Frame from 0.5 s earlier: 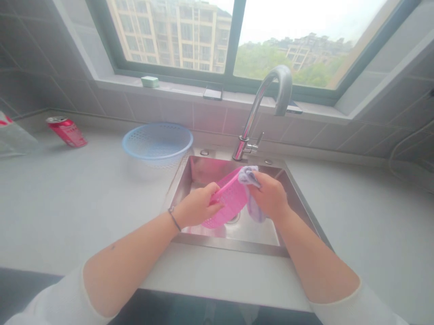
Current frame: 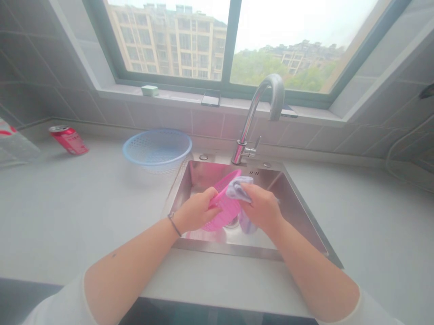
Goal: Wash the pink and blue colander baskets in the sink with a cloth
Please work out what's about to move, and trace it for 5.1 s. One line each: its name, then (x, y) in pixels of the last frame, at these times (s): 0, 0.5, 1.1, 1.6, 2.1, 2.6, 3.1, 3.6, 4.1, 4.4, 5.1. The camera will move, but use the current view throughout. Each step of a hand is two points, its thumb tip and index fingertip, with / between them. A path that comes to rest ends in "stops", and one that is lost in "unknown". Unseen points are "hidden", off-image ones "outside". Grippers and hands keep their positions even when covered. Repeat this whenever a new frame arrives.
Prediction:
purple and white cloth: (241, 193) (221, 209) (247, 189) (256, 189) (223, 207) (230, 202) (256, 192) (255, 192) (237, 198) (230, 200) (247, 191)
right hand: (238, 197)/(232, 192) (232, 204)/(225, 202) (243, 190)/(238, 186) (253, 179)/(251, 178) (230, 205)/(225, 200) (233, 203)/(227, 199) (254, 181)/(251, 180) (251, 181)/(249, 180) (237, 197)/(233, 193) (234, 203)/(228, 199) (242, 188)/(239, 186)

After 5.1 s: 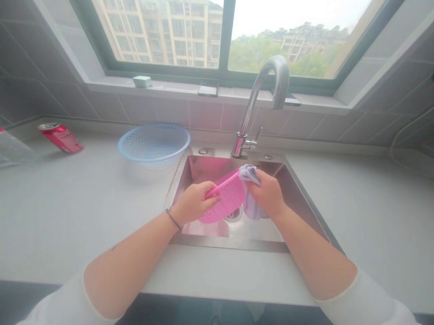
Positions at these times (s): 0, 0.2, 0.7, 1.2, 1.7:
purple and white cloth: (250, 185) (233, 193) (257, 188) (255, 188) (238, 195)
left hand: (218, 197)/(215, 198) (219, 199)/(215, 200) (217, 201)/(215, 201) (212, 211)/(227, 204) (222, 204)/(219, 206)
right hand: (244, 182)/(240, 180) (235, 196)/(231, 196) (254, 170)/(254, 175) (250, 173)/(251, 178) (239, 191)/(234, 188)

